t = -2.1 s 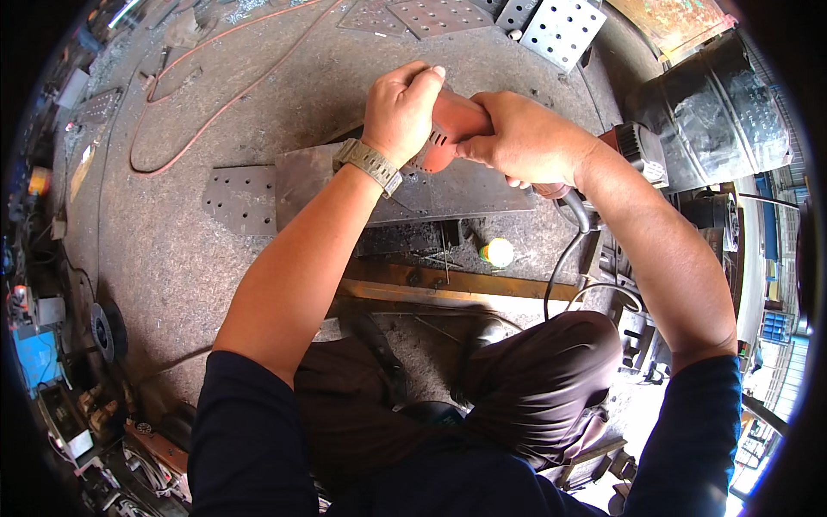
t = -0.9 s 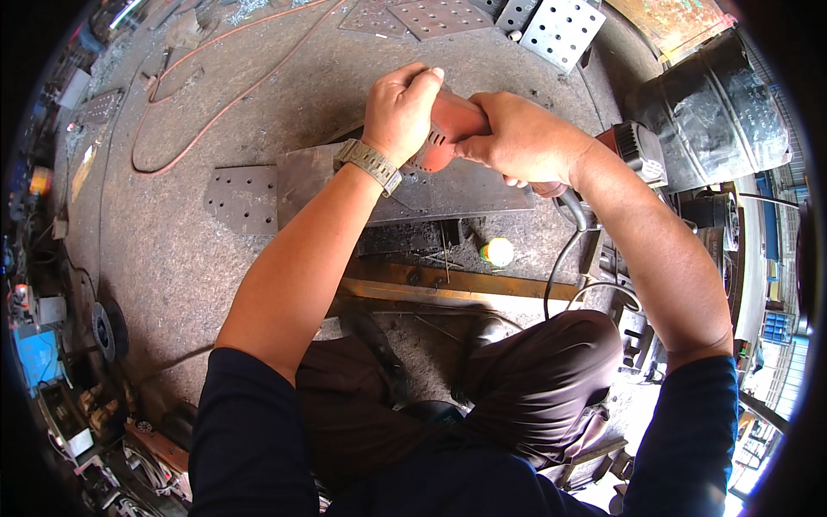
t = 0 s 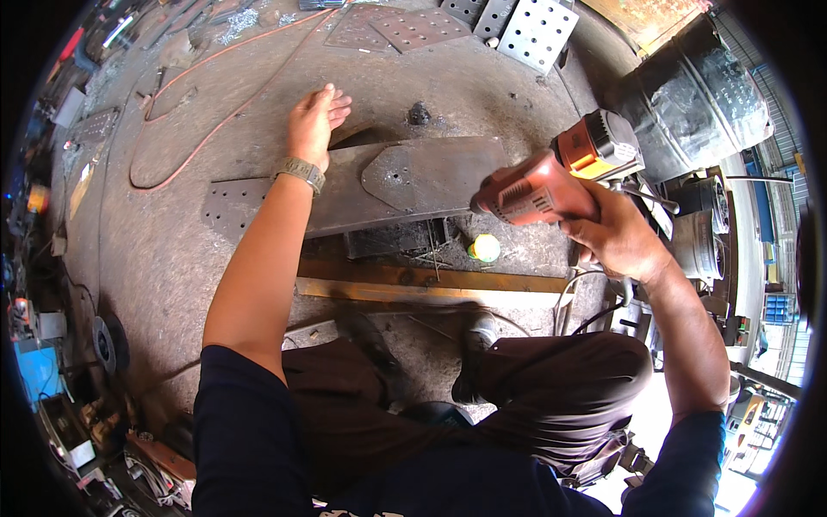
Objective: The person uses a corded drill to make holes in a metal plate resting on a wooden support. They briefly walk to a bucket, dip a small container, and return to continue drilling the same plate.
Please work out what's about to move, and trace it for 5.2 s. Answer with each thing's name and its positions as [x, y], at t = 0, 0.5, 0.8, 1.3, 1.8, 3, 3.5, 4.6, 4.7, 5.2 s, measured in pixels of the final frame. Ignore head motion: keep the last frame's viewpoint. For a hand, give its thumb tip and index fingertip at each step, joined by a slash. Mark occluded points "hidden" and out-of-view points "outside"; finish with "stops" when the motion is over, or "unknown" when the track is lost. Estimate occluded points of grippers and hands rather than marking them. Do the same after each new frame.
red corded hand drill: [536, 193] [548, 234] [524, 242] [518, 245] [538, 181] [447, 119] stops
left hand: [330, 86]/[340, 93] [302, 104]/[306, 108] [295, 105]/[299, 108] [296, 109]/[298, 112] [477, 86]/[488, 97] [439, 63]/[438, 86] [438, 63]/[438, 84] [436, 67]/[439, 83] [432, 67]/[434, 84] [431, 71]/[434, 86]
right hand: [567, 227]/[563, 193] [567, 259]/[566, 232] [542, 263]/[541, 236] [535, 266]/[536, 241] [567, 213]/[562, 188] [457, 137]/[462, 122] [458, 136]/[462, 120] [453, 132]/[465, 124] stops

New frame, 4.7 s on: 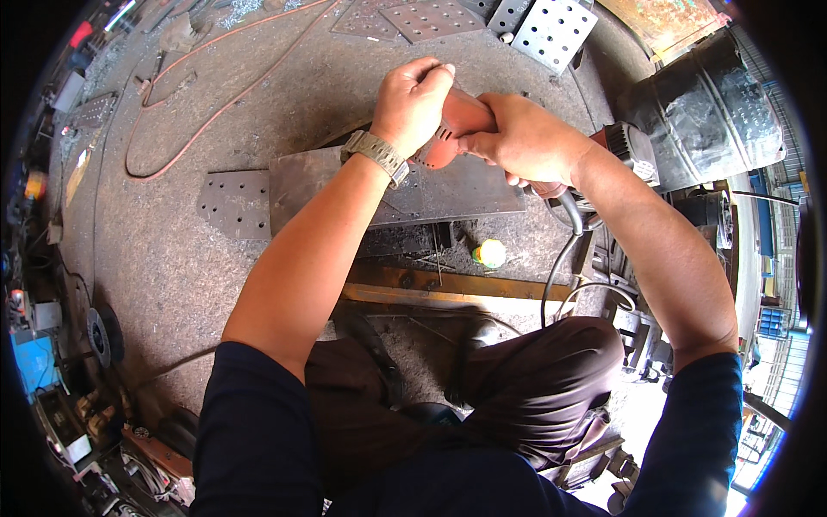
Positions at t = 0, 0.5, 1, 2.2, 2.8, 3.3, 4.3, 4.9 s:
red corded hand drill: [459, 124] [457, 126] [455, 125] [453, 125] [469, 118] [527, 159] [522, 258] [524, 256]
left hand: [449, 66]/[451, 86] [448, 70]/[450, 88] [443, 70]/[441, 91] [441, 70]/[440, 89] [456, 55]/[453, 80] [475, 42]/[489, 55] [272, 86]/[279, 90] [276, 90]/[288, 94]
right hand: [466, 142]/[478, 131] [467, 143]/[477, 133] [465, 145]/[476, 132] [459, 148]/[474, 131] [475, 137]/[483, 123] [561, 194]/[557, 169] [537, 281]/[543, 254] [540, 280]/[548, 253]

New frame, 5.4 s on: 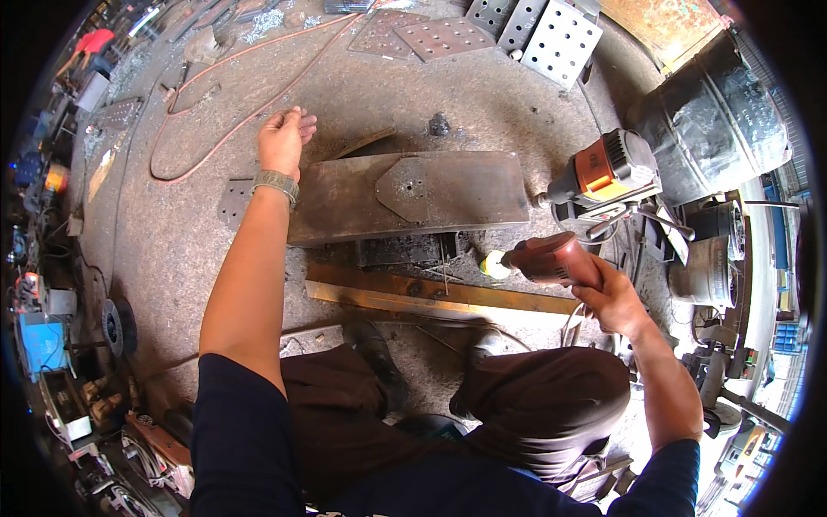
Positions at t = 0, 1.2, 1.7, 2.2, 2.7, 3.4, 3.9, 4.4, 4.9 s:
red corded hand drill: [553, 260] [497, 153] [467, 213] [450, 229] [436, 203] [424, 196] [426, 185] stops
left hand: [297, 108]/[305, 112] [316, 89]/[317, 95] [440, 181]/[477, 205] [454, 208]/[470, 241] [435, 182]/[447, 206] [438, 175]/[422, 208] [468, 194]/[401, 195] [466, 197]/[409, 200] [472, 188]/[404, 192]
right hand: [577, 293]/[579, 259] [535, 193]/[537, 155] [493, 287]/[519, 227] [459, 310]/[497, 249] [428, 253]/[469, 218] [416, 249]/[463, 217] [405, 217]/[447, 208] [408, 216]/[449, 196] [411, 208]/[454, 202]

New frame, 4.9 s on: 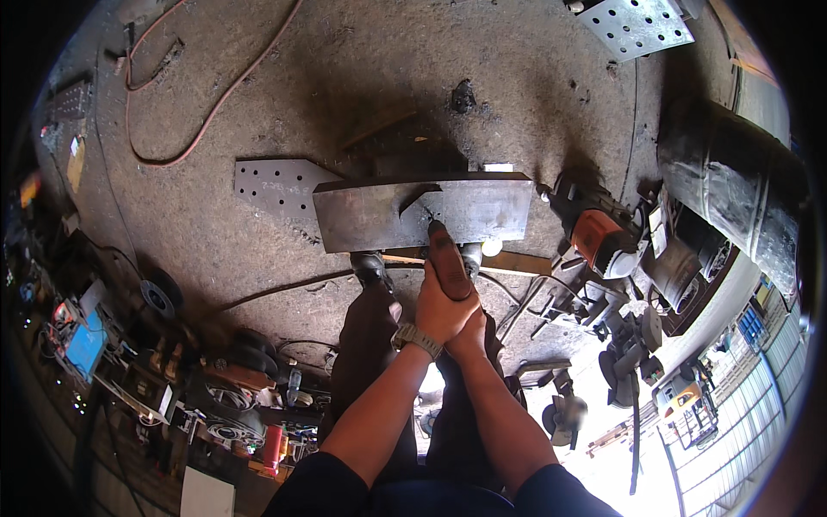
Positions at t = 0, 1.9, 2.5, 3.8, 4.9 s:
red corded hand drill: [447, 261] [445, 264] [443, 259] [384, 247] [394, 235]
small yellow-green plastic cup: [491, 247] [491, 247] [491, 247] [491, 246] [500, 416]
left hand: [476, 293]/[428, 258] [474, 297]/[426, 262] [472, 289]/[428, 261] [370, 213]/[356, 214] [265, 428]/[260, 424]
right hand: [435, 309]/[463, 280] [430, 312]/[461, 281] [432, 311]/[465, 277] [492, 250]/[498, 248] [495, 411]/[501, 406]

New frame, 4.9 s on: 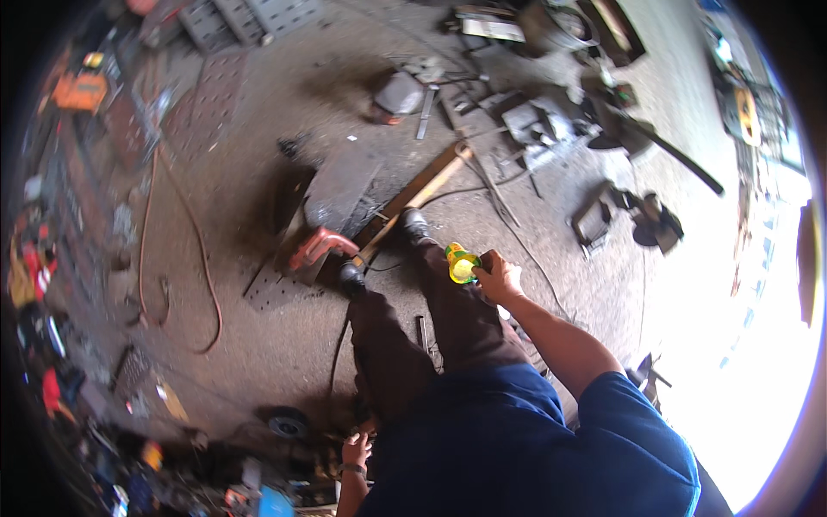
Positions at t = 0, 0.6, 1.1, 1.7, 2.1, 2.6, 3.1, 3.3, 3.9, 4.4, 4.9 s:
small yellow-green plastic cup: [463, 265] [535, 404] [505, 449] [519, 466] [525, 466] [596, 402] [624, 392] [611, 396] [596, 418] [611, 420] [630, 429]
left hand: [361, 429]/[361, 430] [212, 353]/[211, 346] [344, 348]/[334, 327] [384, 288]/[375, 272] [416, 249]/[404, 241] [521, 278]/[511, 274] [638, 277]/[631, 265] [637, 265]/[632, 255] [692, 286]/[690, 281] [663, 345]/[662, 338] [657, 361]/[656, 356]
right hand: [477, 268]/[485, 260] [537, 413]/[539, 413] [504, 457]/[504, 456] [511, 473]/[509, 472] [521, 472]/[517, 471] [597, 406]/[593, 407] [627, 399]/[624, 399] [615, 403]/[612, 403] [600, 420]/[598, 421] [614, 424]/[613, 424] [632, 432]/[631, 432]

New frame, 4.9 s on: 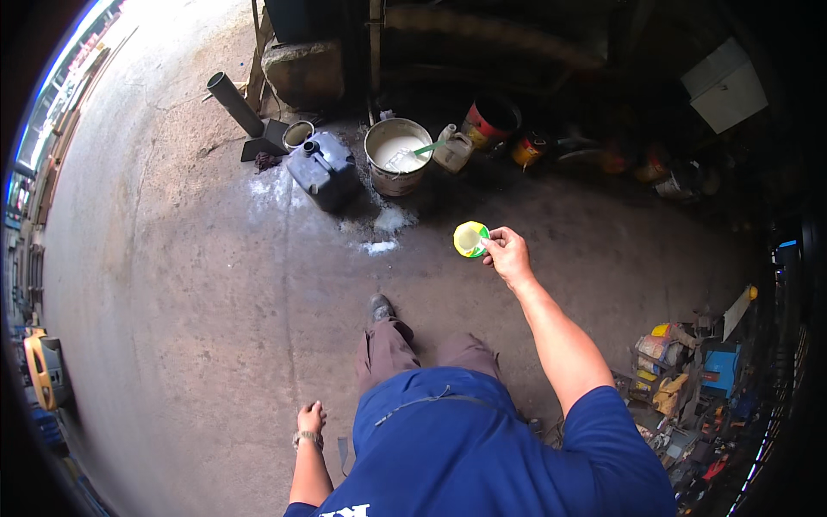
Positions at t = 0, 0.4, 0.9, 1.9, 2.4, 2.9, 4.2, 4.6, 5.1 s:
small yellow-green plastic cup: [472, 239] [424, 163] [395, 154] [388, 129] [272, 179] [220, 423] outside outside outside
blue extension cable reel: [493, 503] [493, 503] [493, 503] [493, 503] [493, 503] [493, 503] [493, 503] [493, 500] [523, 472]
left hand: [318, 403]/[318, 404] [334, 347]/[332, 349] [473, 393]/[484, 400] [503, 371]/[507, 374] [506, 382]/[511, 381] [508, 431]/[513, 423] [492, 479]/[483, 473] [494, 477]/[490, 474] [531, 443]/[533, 440]
right hand: [483, 239]/[486, 240] [433, 159]/[436, 160] [398, 150]/[400, 148] [395, 126]/[397, 126] [273, 170]/[275, 167] [210, 418]/[213, 414] outside outside outside

